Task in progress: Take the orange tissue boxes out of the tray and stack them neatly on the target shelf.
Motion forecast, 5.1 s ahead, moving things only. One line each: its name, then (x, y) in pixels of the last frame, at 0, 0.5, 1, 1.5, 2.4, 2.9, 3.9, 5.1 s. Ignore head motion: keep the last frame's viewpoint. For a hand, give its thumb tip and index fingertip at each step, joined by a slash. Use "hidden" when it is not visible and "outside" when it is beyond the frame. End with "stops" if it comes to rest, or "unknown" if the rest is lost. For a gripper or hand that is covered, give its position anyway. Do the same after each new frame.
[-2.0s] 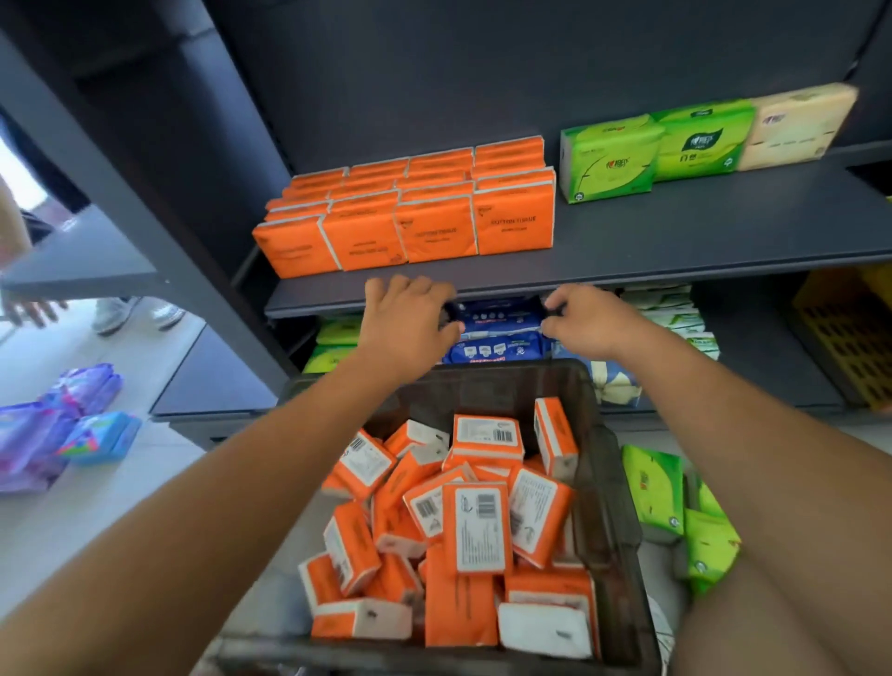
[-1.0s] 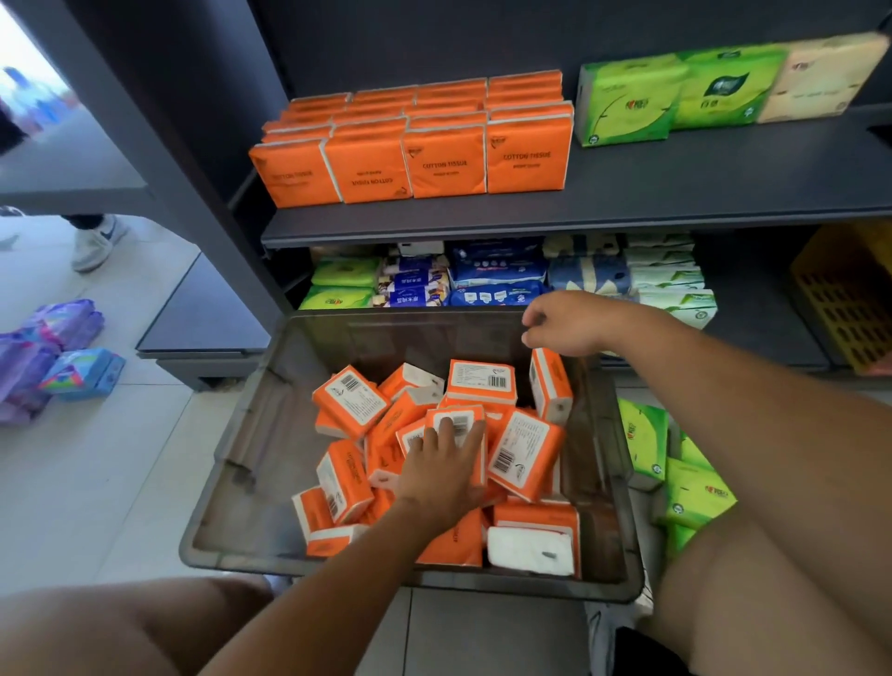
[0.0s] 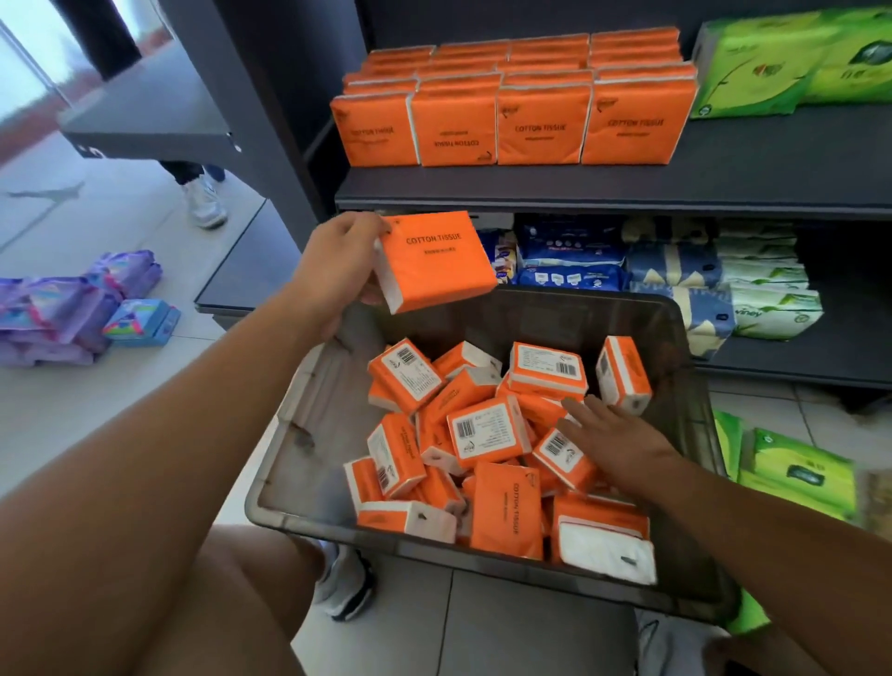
orange tissue pack: (435, 259) (372, 211) (340, 192) (379, 129) (407, 10) outside stops
orange tissue pack: (569, 453) (527, 343) (517, 213) (508, 141) (492, 116) (478, 114) (392, 29) (388, 26)
left hand: (380, 214)/(396, 226) (293, 184)/(320, 181) (268, 151)/(280, 170) (330, 109)/(321, 89) outside (360, 9)/outside (339, 104)/(342, 77) (345, 135)/(353, 114)
right hand: (595, 458)/(557, 411) (537, 336)/(540, 318) (536, 242)/(552, 192) (546, 97)/(554, 46) (528, 78)/(522, 52) (513, 77)/(510, 46) (402, 7)/outside (447, 54)/(455, 6)

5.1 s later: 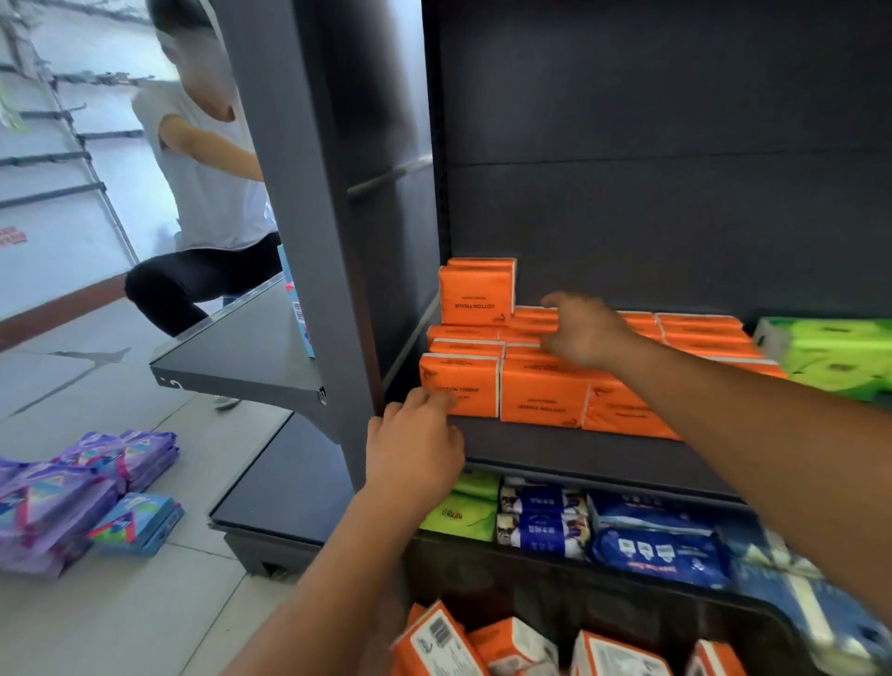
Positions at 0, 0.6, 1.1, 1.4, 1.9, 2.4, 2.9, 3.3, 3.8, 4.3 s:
orange tissue pack: outside outside outside outside outside outside (471, 649) (458, 605) (459, 556) (495, 505)
orange tissue pack: hidden outside outside outside outside outside outside outside (624, 547) (645, 476)
left hand: (450, 421)/(455, 394) (520, 583)/(515, 513) outside outside outside outside/(488, 663) (455, 628)/(436, 571) (435, 599)/(404, 544) (424, 553)/(393, 506) (450, 498)/(429, 457)
right hand: (542, 338)/(546, 298) (721, 586)/(691, 513) outside/(704, 665) outside/(673, 659) outside outside outside outside (644, 501)/(640, 435) (657, 451)/(662, 380)

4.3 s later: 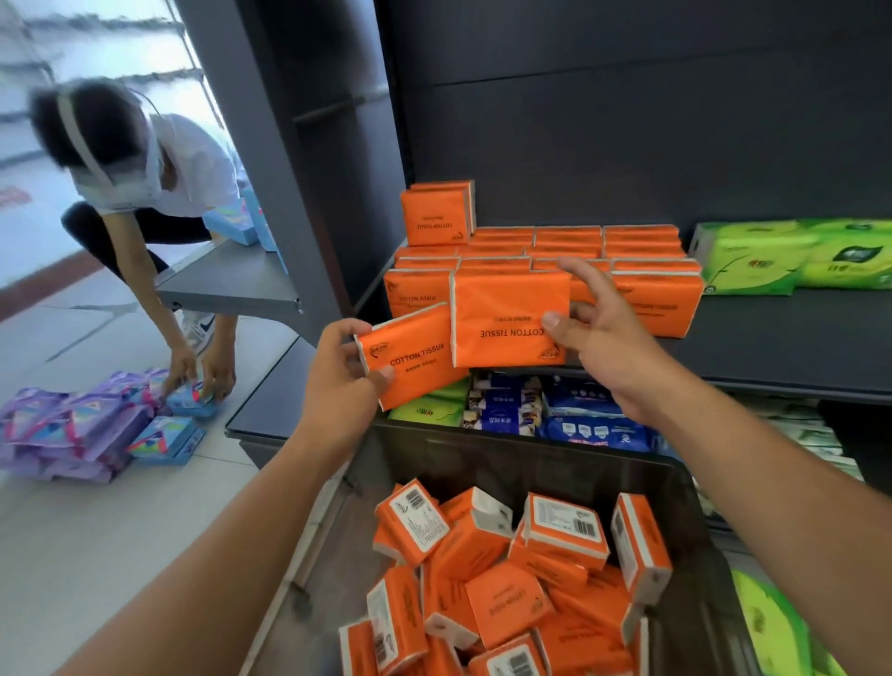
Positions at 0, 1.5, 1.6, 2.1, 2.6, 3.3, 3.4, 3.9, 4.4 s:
orange tissue pack: (413, 355) (427, 221) (427, 221) (426, 225) (430, 204) stops
orange tissue pack: (510, 318) (522, 281) (522, 285) (519, 285) (484, 296) (423, 214) (418, 226) (420, 236) (422, 239)
left hand: (388, 362)/(368, 329) (406, 220)/(418, 205) (405, 217)/(411, 199) (401, 222)/(403, 205) (380, 237)/(367, 199) (373, 325)/(375, 290) (367, 323)/(370, 290) (367, 326)/(373, 302) (372, 360)/(378, 341)
right hand: (544, 315)/(550, 259) (548, 291)/(563, 248) (548, 294)/(563, 250) (549, 295)/(563, 248) (512, 303)/(530, 258) (449, 214)/(455, 175) (440, 224)/(444, 187) (442, 233)/(448, 201) (472, 266)/(474, 243)

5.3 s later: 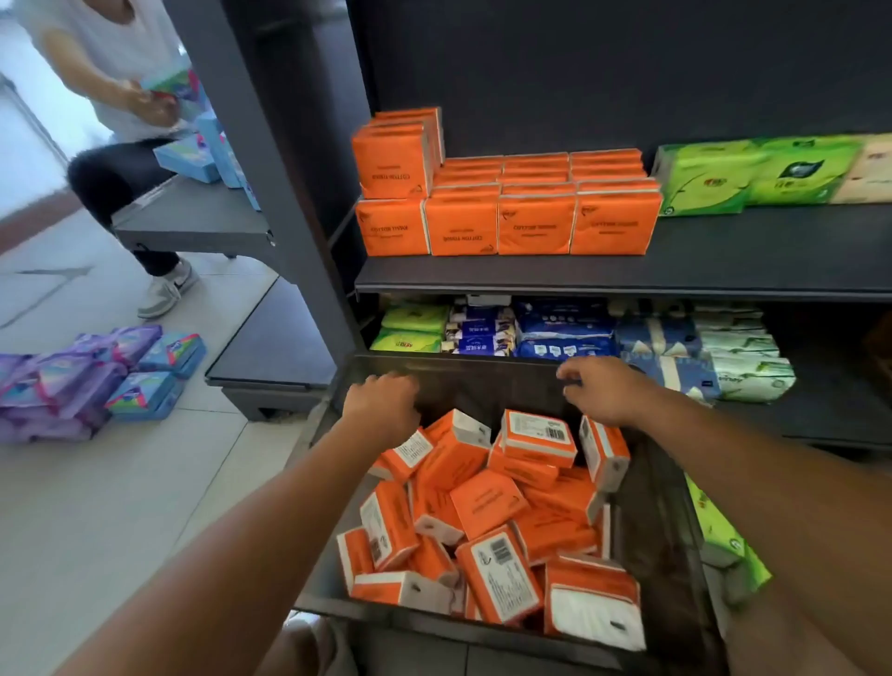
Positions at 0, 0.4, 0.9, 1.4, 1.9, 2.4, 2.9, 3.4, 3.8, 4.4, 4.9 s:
orange tissue pack: (452, 459) (452, 459) (442, 458) (416, 387) (392, 369) (364, 313) (378, 243) (385, 177) (379, 180) (388, 172) (379, 177)
orange tissue pack: (538, 436) (538, 436) (538, 436) (527, 437) (518, 433) (485, 328) (480, 236) (490, 212) (496, 206) (481, 111) (471, 126)
left hand: (413, 409)/(415, 387) (480, 458)/(478, 424) (463, 442)/(447, 420) (414, 383)/(402, 372) (386, 359)/(367, 346) (344, 314)/(329, 298) (355, 242)/(354, 208) (366, 167)/(365, 139) (361, 171)/(329, 143) (414, 177)/(387, 123) (462, 195)/(458, 155)
right hand: (564, 387)/(555, 372) (564, 397)/(554, 394) (558, 422)/(548, 412) (556, 476)/(525, 419) (536, 445)/(527, 409) (497, 308)/(497, 288) (512, 201)/(512, 184) (533, 175)/(526, 152) (535, 172)/(527, 156) (494, 102)/(506, 62) (491, 125)/(484, 96)

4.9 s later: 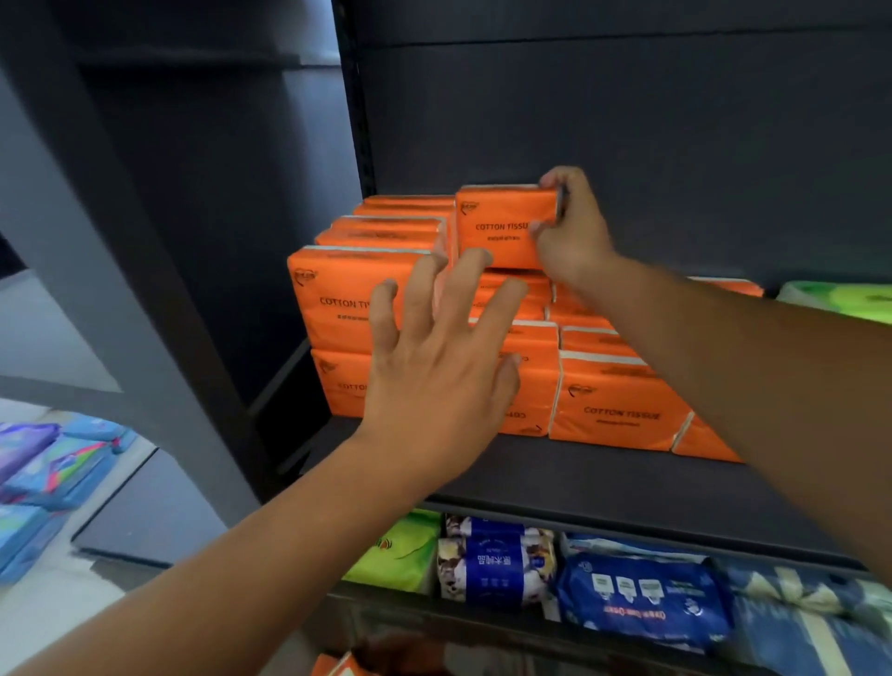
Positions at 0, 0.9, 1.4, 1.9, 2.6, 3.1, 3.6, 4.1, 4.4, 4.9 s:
orange tissue pack: outside outside outside outside outside outside outside outside outside (672, 573)
left hand: (502, 357)/(502, 290) (526, 437)/(504, 355) outside/(509, 664) outside outside outside outside outside outside outside/(264, 648)
right hand: (541, 231)/(534, 191) (681, 439)/(647, 336) outside/(786, 675) outside outside outside outside outside outside outside/(827, 612)

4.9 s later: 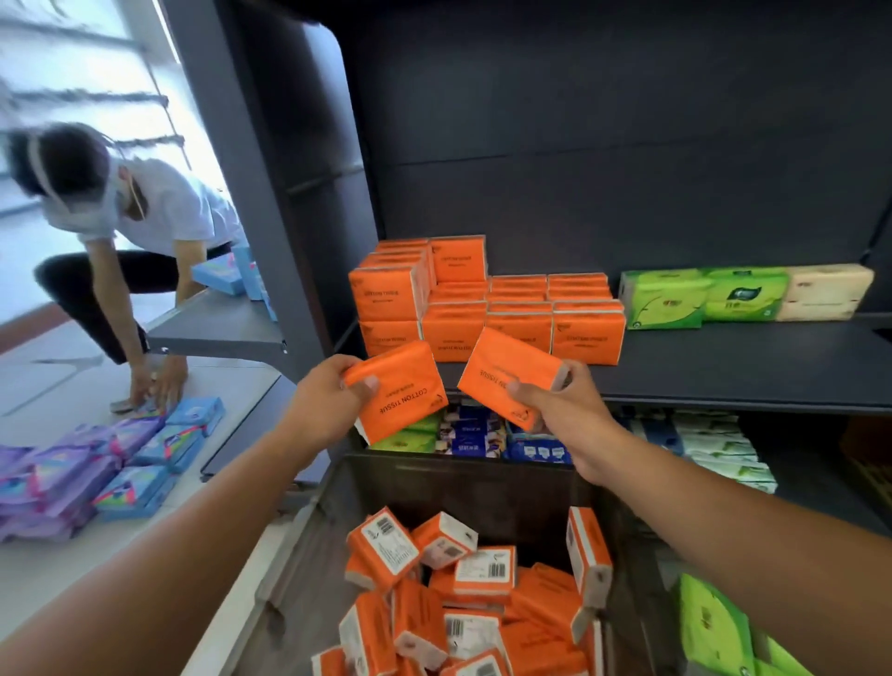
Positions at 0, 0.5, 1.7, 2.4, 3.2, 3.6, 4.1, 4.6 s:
orange tissue pack: (396, 390) (396, 284) (460, 264) (456, 245) stops
orange tissue pack: (511, 376) (492, 311) (528, 256) (462, 269) (454, 273) stops
left hand: (375, 371)/(369, 366) (362, 271)/(367, 254) (443, 249)/(447, 233) (419, 232)/(422, 224) (417, 297)/(411, 276) (403, 337)/(399, 323) (400, 343)/(397, 332) (401, 341)/(397, 331)
right hand: (509, 381)/(539, 361) (500, 309)/(529, 279) (542, 250)/(560, 222) (476, 266)/(484, 240) (482, 301)/(488, 239) (465, 321)/(468, 283) (456, 308)/(459, 272) (443, 301)/(452, 279)

